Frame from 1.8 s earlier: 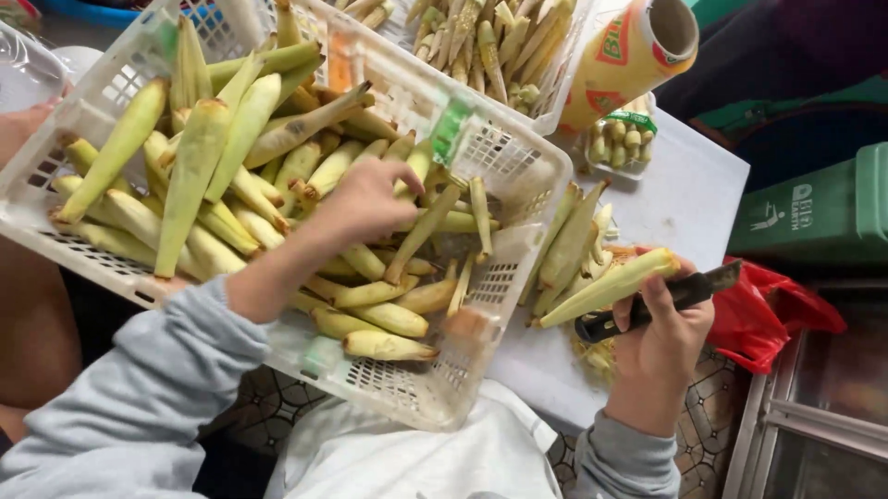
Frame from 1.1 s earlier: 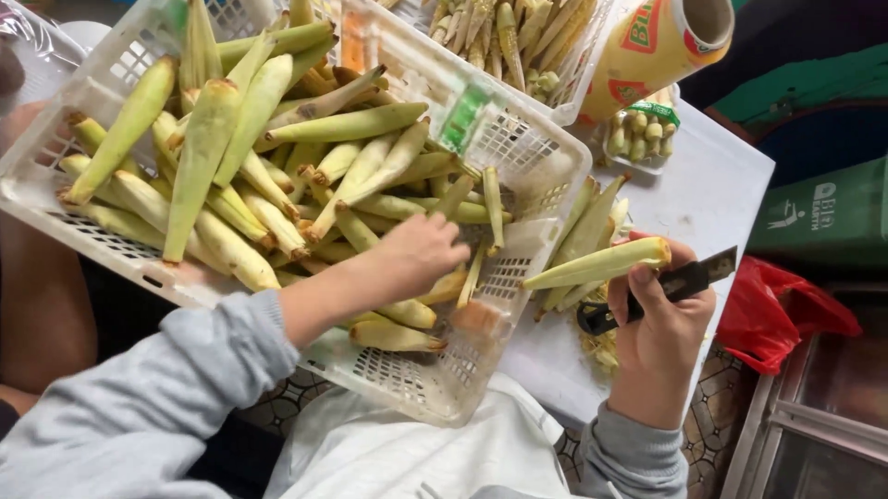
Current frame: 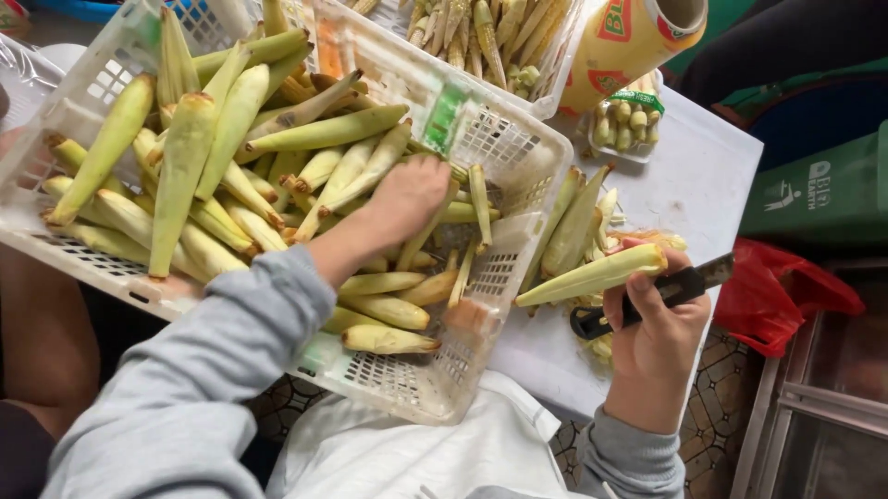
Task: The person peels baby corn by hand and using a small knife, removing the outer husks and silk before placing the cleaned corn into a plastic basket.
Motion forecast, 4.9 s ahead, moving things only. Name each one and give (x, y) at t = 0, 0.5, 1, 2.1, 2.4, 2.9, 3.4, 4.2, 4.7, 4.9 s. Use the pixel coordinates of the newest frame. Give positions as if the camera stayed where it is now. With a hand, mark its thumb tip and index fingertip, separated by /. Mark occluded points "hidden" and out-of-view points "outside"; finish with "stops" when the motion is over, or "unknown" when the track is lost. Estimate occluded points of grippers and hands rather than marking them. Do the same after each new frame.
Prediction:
black utility knife: (655, 297) (656, 303) (674, 310) (662, 322) (660, 321) (653, 314) (660, 308) (647, 301) (572, 279) (553, 295)
pale green unhusked baby corn: (594, 276) (602, 281) (622, 286) (614, 307) (614, 306) (603, 300) (609, 294) (596, 288) (537, 272) (463, 277)
green unhusked baby corn: hidden hidden hidden hidden hidden (462, 154) (399, 92) (410, 139) (528, 239) (468, 239)
left hand: (430, 189)/(434, 182) (437, 195)/(446, 195) (427, 174)/(423, 182) (432, 195)/(462, 188) (446, 168)/(452, 170) (474, 163)/(461, 140) (378, 66)/(399, 60) (424, 168)/(422, 129) (537, 328)/(529, 230) (486, 313)/(464, 235)
right hand: (641, 275)/(641, 247) (641, 283)/(642, 253) (660, 290)/(660, 260) (643, 304)/(636, 273) (640, 300)/(635, 268) (640, 293)/(637, 262) (651, 288)/(647, 258) (640, 278)/(635, 251) (554, 258)/(551, 244) (532, 271)/(529, 243)

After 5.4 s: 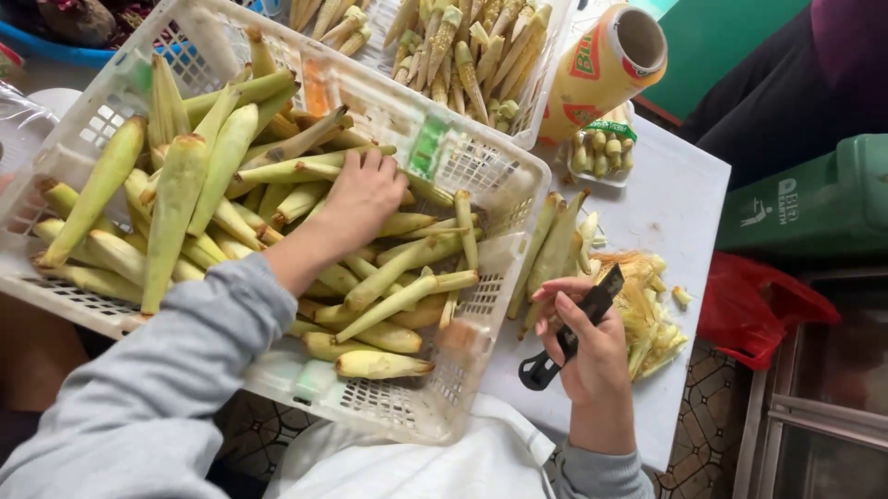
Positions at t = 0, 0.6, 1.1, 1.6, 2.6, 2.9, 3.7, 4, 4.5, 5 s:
black utility knife: (573, 327) (598, 332) (636, 301) (580, 232) (618, 290) (544, 289) (545, 310) (606, 314) (635, 340) (633, 327)
yellowish wrinkled unhusked baby corn: hidden (376, 140) (638, 258) (558, 242) stops
small slim unhusked baby corn: hidden hidden hidden hidden (403, 163) (478, 211) (518, 241) (505, 255) (449, 268) (449, 268)
left hand: (382, 200)/(393, 185) (353, 171)/(361, 198) (584, 299)/(571, 256) (365, 196)/(372, 189) (408, 166)/(406, 158) (476, 204)/(480, 187) (513, 240)/(543, 215) (523, 283)/(514, 252) (392, 197)/(393, 189) (409, 175)/(411, 163)
right hand: (561, 296)/(548, 286) (595, 300)/(579, 292) (637, 264)/(617, 253) (544, 224)/(592, 210) (597, 251)/(606, 248) (500, 279)/(504, 235) (520, 286)/(507, 276) (600, 277)/(583, 257) (625, 304)/(613, 293) (620, 295)/(610, 284)

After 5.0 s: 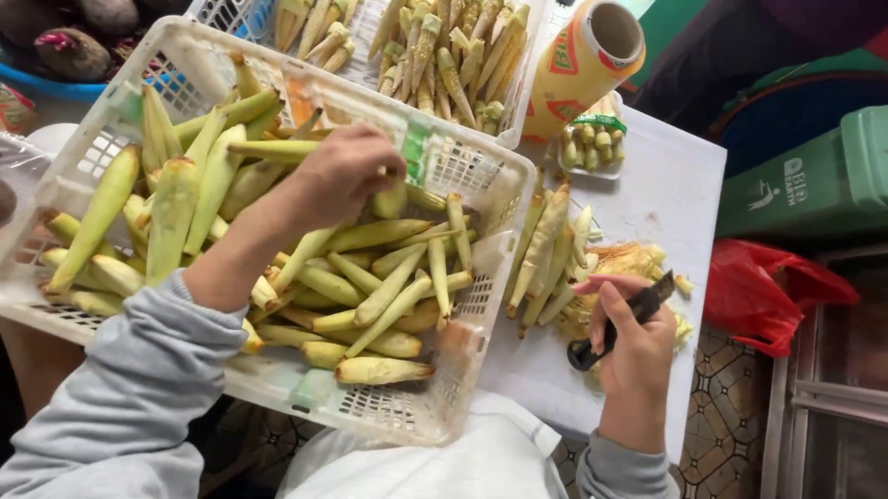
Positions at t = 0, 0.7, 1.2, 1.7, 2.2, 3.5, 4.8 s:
black utility knife: (623, 320) (528, 255) (511, 268) (518, 292) (540, 260) (538, 301) (194, 375)
long green unhusked baby corn: (388, 197) (435, 291) (423, 263) stops
tapered green unhusked baby corn: hidden hidden hidden hidden (383, 208) (487, 295) (362, 284)
left hand: (393, 184)/(393, 172) (297, 223)/(277, 208) (350, 259)/(338, 257) (338, 216)/(345, 216) (354, 207)/(321, 192) (477, 305)/(496, 310) (379, 290)/(385, 297)
right hand: (608, 288)/(597, 278) (493, 267)/(473, 244) (473, 279)/(457, 252) (486, 291)/(476, 272) (484, 275)/(507, 196) (504, 290)/(504, 290) (176, 388)/(165, 374)

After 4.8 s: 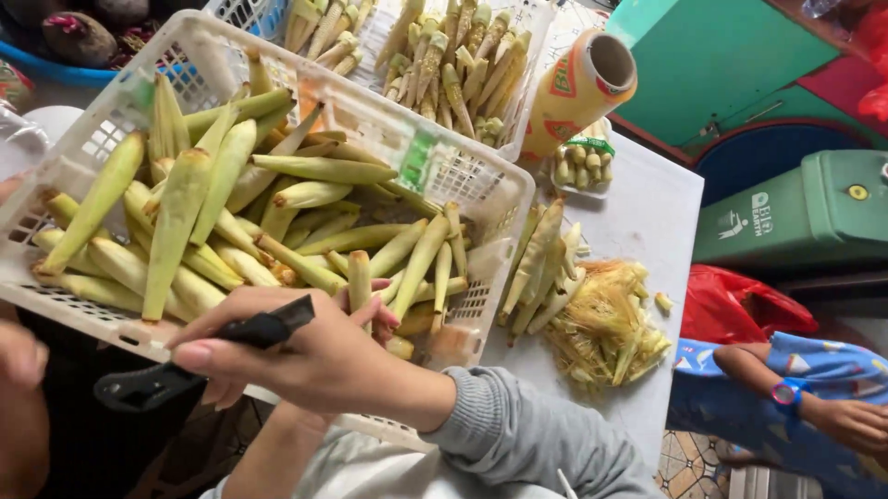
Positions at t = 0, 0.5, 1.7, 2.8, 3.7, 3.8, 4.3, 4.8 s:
black utility knife: (208, 352) (187, 384) hidden hidden hidden hidden hidden hidden
tapered green unhusked baby corn: (359, 284) (369, 299) (430, 287) (580, 354) (658, 336) (665, 340) (688, 357) (621, 339)
left hand: (376, 291)/(381, 298) (387, 304)/(397, 287) (446, 258)/(465, 267) (626, 347)/(590, 300) (633, 367)/(599, 303) (649, 376)/(617, 310) (616, 356)/(594, 313) (504, 351)/(498, 337)
right hand: (193, 362)/(177, 351) (181, 409)/(154, 368) (565, 379)/(556, 379) (634, 351)/(614, 376) (721, 345)/(655, 306) (732, 347)/(652, 309) (691, 334)/(680, 357) (637, 326)/(620, 297)

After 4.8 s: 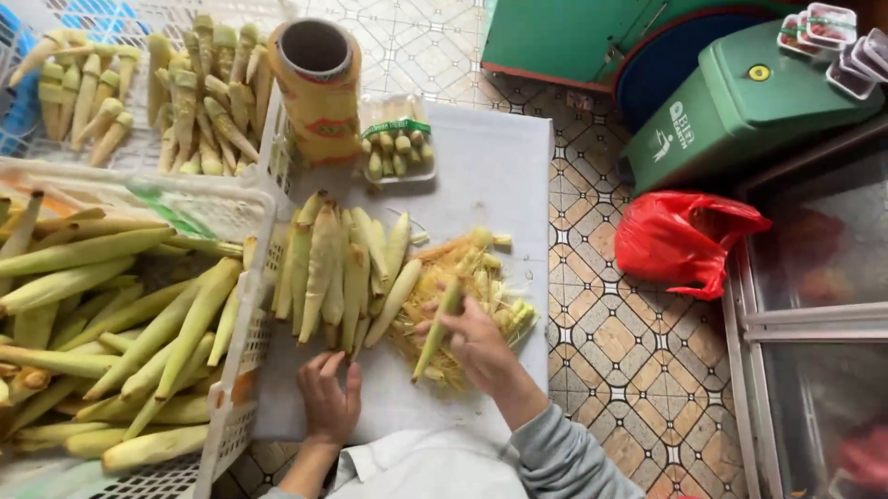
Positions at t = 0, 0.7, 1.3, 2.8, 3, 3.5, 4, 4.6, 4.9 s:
tapered green unhusked baby corn: (438, 327) (476, 323) (419, 348) (369, 361) (359, 353) (351, 353) (367, 377) (356, 374) (326, 387)
left hand: (354, 367)/(341, 355) (344, 365)/(342, 364) (356, 362)/(357, 364) (327, 386)/(329, 386) (314, 381)/(321, 384) (307, 369)/(321, 391) (344, 394)/(358, 424) (309, 408)/(324, 450) (256, 420)/(274, 466)
right hand: (440, 312)/(441, 281) (457, 331)/(452, 327) (420, 353)/(410, 309) (520, 338)/(548, 317) (522, 337)/(549, 317) (509, 343)/(546, 314) (434, 358)/(456, 296) (458, 317)/(487, 281) (431, 319)/(437, 302)

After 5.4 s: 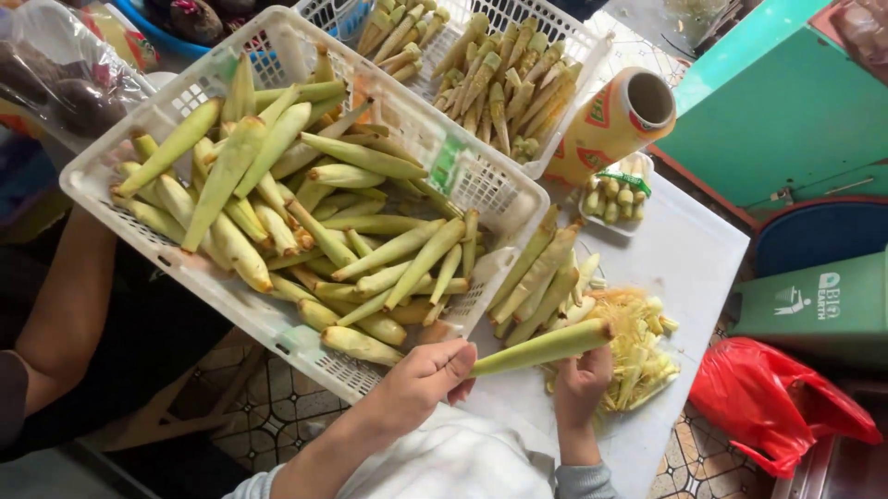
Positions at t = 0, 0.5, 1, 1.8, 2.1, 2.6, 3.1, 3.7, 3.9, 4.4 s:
black utility knife: hidden hidden (141, 108) (49, 163) (520, 211) (690, 339) (678, 402) (641, 386) (659, 386) (675, 422)
tapered green unhusked baby corn: (541, 348) (515, 305) (560, 311) (594, 316) (608, 334) (618, 344) (562, 343) (558, 402) (544, 407) (533, 408)
left hand: (475, 345)/(464, 395) (454, 320)/(452, 356) (506, 350)/(508, 363) (99, 154)/(116, 207) (495, 273)/(497, 226) (627, 381)/(610, 318) (572, 339)/(574, 332) (569, 401)/(569, 404) (548, 415)/(551, 412) (541, 408)/(550, 395)
right hand: (565, 340)/(576, 326) (545, 331)/(549, 325) (505, 337)/(481, 328) (544, 326)/(528, 316) (559, 340)/(532, 322) (604, 364)/(596, 339) (653, 414)/(677, 377) (632, 406)/(622, 388) (649, 410)/(650, 395) (643, 430)/(657, 428)

